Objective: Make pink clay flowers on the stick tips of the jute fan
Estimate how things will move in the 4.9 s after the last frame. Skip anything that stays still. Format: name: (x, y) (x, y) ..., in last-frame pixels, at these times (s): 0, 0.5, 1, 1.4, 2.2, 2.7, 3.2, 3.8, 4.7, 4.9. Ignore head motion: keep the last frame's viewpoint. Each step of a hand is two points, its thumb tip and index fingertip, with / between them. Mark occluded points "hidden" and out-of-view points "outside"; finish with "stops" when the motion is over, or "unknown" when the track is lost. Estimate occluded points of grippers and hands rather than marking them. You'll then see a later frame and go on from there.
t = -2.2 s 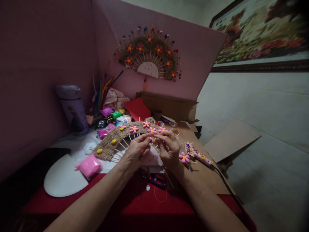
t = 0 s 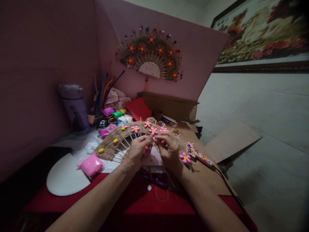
small pink clay petal: (154, 139) (152, 139) (147, 134) (145, 133) (131, 130) (125, 129) stops
left hand: (154, 135)/(152, 142) (154, 137)/(152, 142) (147, 133)/(146, 139) (144, 131)/(144, 139) (156, 158)/(158, 158) (165, 177)/(170, 173) (167, 177)/(176, 166) (167, 176)/(176, 166) (166, 176)/(173, 168) (166, 177)/(172, 171)
right hand: (156, 141)/(154, 139) (154, 140)/(152, 139) (148, 136)/(147, 136) (147, 137)/(144, 135) (136, 126)/(136, 127) (126, 130)/(125, 131) (127, 130)/(126, 131) (126, 129)/(126, 131) (131, 134)/(124, 131) (131, 132)/(125, 128)

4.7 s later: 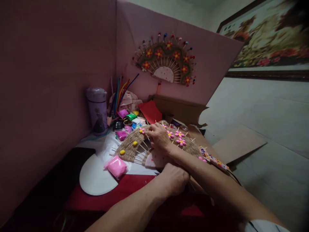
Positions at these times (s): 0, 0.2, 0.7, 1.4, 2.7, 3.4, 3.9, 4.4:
left hand: (186, 179)/(192, 171) (186, 179)/(191, 173) (186, 178)/(191, 171) (189, 178)/(197, 164) (187, 178)/(191, 171) unknown
right hand: (150, 136)/(143, 133) (150, 134)/(143, 130) (149, 134)/(143, 132) (150, 137)/(143, 134) (145, 133)/(145, 133) (144, 131)/(144, 131) (147, 134)/(144, 135) (147, 134)/(145, 136)

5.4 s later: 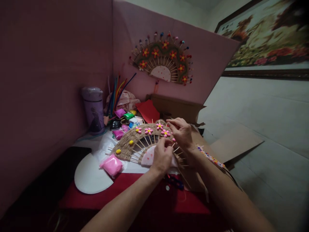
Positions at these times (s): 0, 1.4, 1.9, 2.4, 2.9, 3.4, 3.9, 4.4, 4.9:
pink clay lump: (173, 140) (171, 143) (170, 140) (171, 142) (167, 138) hidden hidden hidden hidden
left hand: (170, 148)/(174, 145) (173, 141)/(168, 141) (174, 140)/(169, 138) (174, 144)/(169, 142) (167, 139)/(168, 134) (176, 138)/(172, 146) (174, 138)/(170, 147) (177, 140)/(172, 146) (175, 138)/(172, 145)
right hand: (168, 123)/(165, 122) (171, 144)/(171, 145) (171, 143)/(170, 142) (172, 145)/(170, 145) (176, 139)/(175, 139) (172, 144)/(171, 139) (174, 142)/(172, 141) (174, 142)/(173, 141) (174, 142)/(174, 142)

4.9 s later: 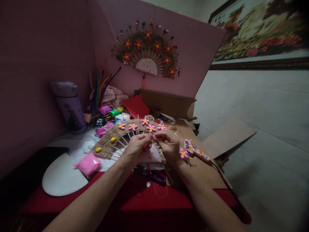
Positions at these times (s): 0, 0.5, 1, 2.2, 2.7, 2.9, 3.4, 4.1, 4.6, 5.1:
pink clay lump: hidden (149, 145) (150, 146) (147, 145) (147, 143) (147, 138) (146, 142) hidden hidden hidden
left hand: (153, 133)/(152, 140) (154, 134)/(152, 140) (154, 134)/(152, 142) (153, 133)/(151, 141) (150, 134)/(151, 133) (148, 133)/(150, 132) (150, 132)/(151, 134) (154, 133)/(152, 141) stops

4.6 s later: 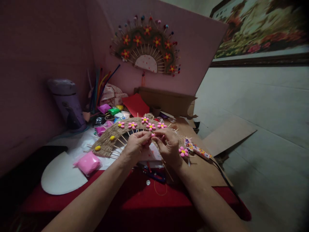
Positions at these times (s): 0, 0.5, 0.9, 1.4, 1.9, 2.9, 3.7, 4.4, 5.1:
small pink clay petal: (153, 135) (153, 134) (155, 134) (116, 121) (114, 123) (116, 124) stops
left hand: (153, 132)/(151, 139) (153, 132)/(152, 137) (156, 135)/(155, 137) (119, 124)/(119, 122) (113, 124)/(113, 123) (114, 123)/(116, 124) (111, 125)/(115, 125) (111, 129)/(116, 125) (109, 128)/(116, 124)
right hand: (155, 137)/(154, 136) (156, 136)/(155, 136) (160, 134)/(155, 132) (150, 144)/(145, 142) (149, 146)/(144, 143) stops

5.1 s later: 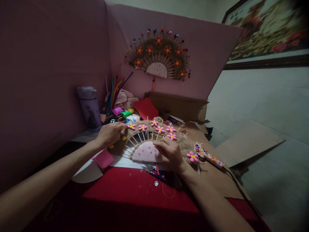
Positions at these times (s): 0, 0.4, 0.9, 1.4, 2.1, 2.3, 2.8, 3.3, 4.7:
pink clay lump: hidden hidden (159, 139) (157, 144) (155, 142) (156, 142) (155, 142) (150, 139) hidden
left hand: (122, 129)/(128, 126) (129, 126)/(130, 124) (163, 142)/(161, 138) (160, 142)/(155, 141) (156, 140)/(152, 138) (157, 140)/(153, 139) (158, 142)/(154, 141) (154, 138)/(152, 137) (159, 141)/(156, 146)
right hand: (158, 149)/(153, 146) (158, 149)/(153, 145) (159, 144)/(158, 143) (157, 145)/(157, 145) (157, 145)/(156, 143) (158, 144)/(156, 143) (157, 145)/(154, 145) (160, 140)/(160, 141) (170, 142)/(165, 137)

